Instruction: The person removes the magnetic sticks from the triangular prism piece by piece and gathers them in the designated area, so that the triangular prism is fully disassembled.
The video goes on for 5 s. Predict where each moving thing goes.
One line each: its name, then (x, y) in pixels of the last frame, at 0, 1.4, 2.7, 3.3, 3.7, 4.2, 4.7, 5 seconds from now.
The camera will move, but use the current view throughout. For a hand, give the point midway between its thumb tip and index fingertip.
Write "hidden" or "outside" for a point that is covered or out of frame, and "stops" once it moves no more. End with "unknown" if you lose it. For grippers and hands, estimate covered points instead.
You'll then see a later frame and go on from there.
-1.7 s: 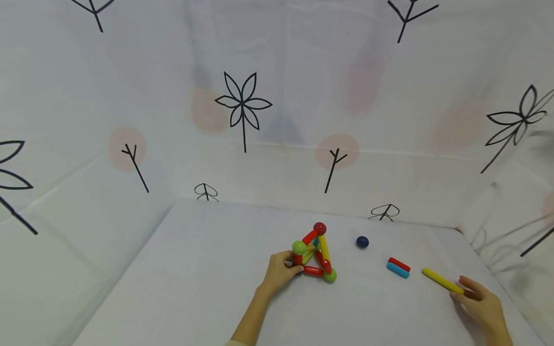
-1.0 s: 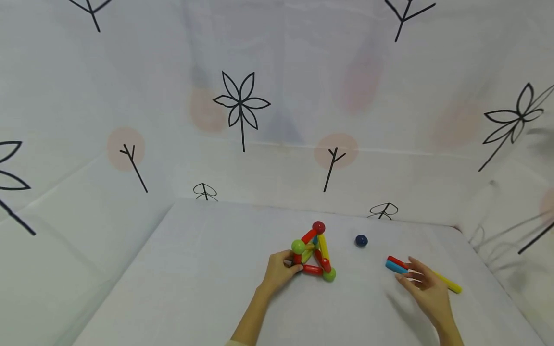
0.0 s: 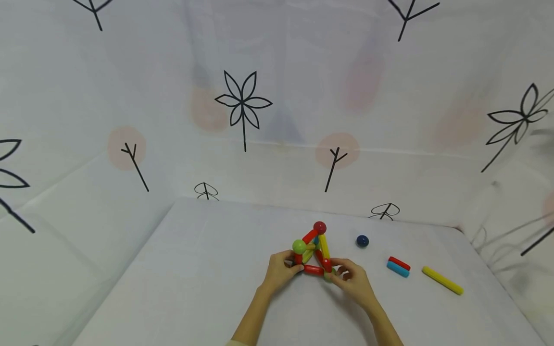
short red magnetic stick: (325, 261) (342, 264) (346, 279) (351, 278) (383, 277) (391, 275) stops
right hand: (335, 269) (344, 265) (349, 281) (355, 280) (387, 277) (396, 275) (406, 278) (409, 277)

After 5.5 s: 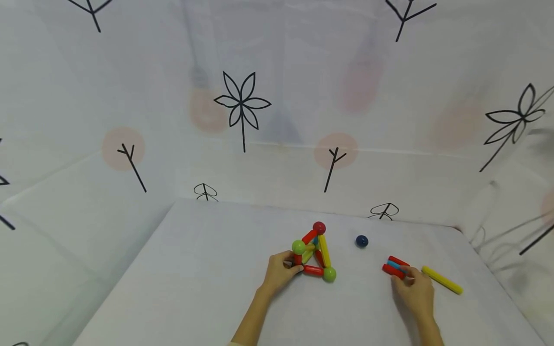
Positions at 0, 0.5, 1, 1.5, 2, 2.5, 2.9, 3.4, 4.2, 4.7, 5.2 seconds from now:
left hand: (309, 263) (311, 263) (318, 241) (319, 240) (317, 239) (317, 239) (317, 239) (317, 239) (309, 246) (312, 264) (330, 267)
right hand: (408, 275) (365, 254) (341, 241) (331, 240) (330, 242) (331, 244) (331, 247) (332, 249) (334, 281) (331, 277) (331, 277)

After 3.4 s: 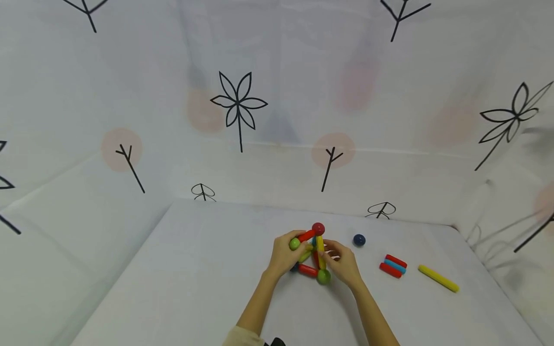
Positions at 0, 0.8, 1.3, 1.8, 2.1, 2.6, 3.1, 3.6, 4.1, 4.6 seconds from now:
left hand: (315, 239) (306, 246) (310, 263) (327, 266) stops
right hand: (329, 248) (332, 280) (328, 276) stops

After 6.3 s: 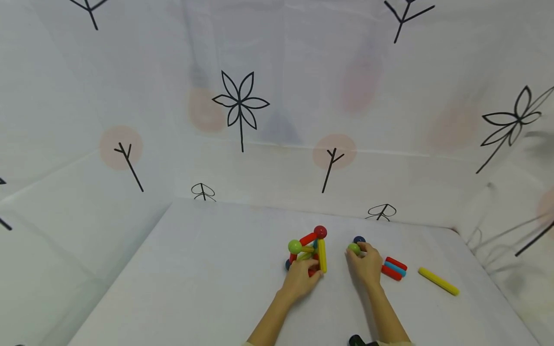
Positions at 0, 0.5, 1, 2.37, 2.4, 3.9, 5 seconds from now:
long yellow magnetic stick: (323, 256) (323, 256) (323, 256) (321, 257) (321, 257) (329, 248) (412, 269)
left hand: (329, 270) (329, 270) (329, 269) (321, 232) (321, 233) (321, 239) (317, 240)
right hand: (363, 248) (365, 248) (365, 251) (329, 246) (329, 246) (335, 247) (431, 264)

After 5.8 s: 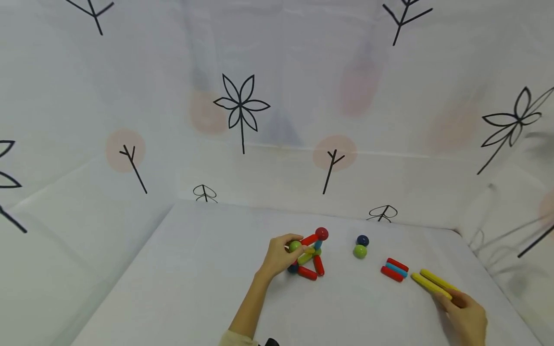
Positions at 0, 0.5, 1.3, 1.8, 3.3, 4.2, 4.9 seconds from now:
long yellow magnetic stick: (432, 286) (428, 284) (428, 284) (422, 278) (429, 287) (448, 297) (448, 297)
right hand: (453, 295) (452, 293) (447, 286) (428, 272) (420, 277) (421, 265) (340, 255)

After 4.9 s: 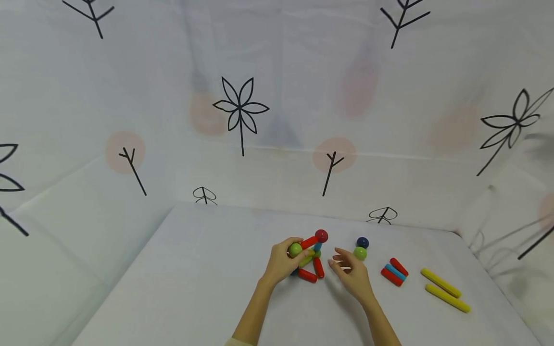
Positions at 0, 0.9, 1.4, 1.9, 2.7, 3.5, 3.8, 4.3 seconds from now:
short red magnetic stick: (306, 276) (305, 275) (306, 275) (306, 275) (305, 275) (309, 280) (334, 281) (383, 290)
left hand: (314, 248) (314, 248) (310, 246) (307, 258) (305, 267) stops
right hand: (340, 257) (320, 276) (320, 281) (317, 279) (311, 277) (312, 282) (337, 282) (389, 292)

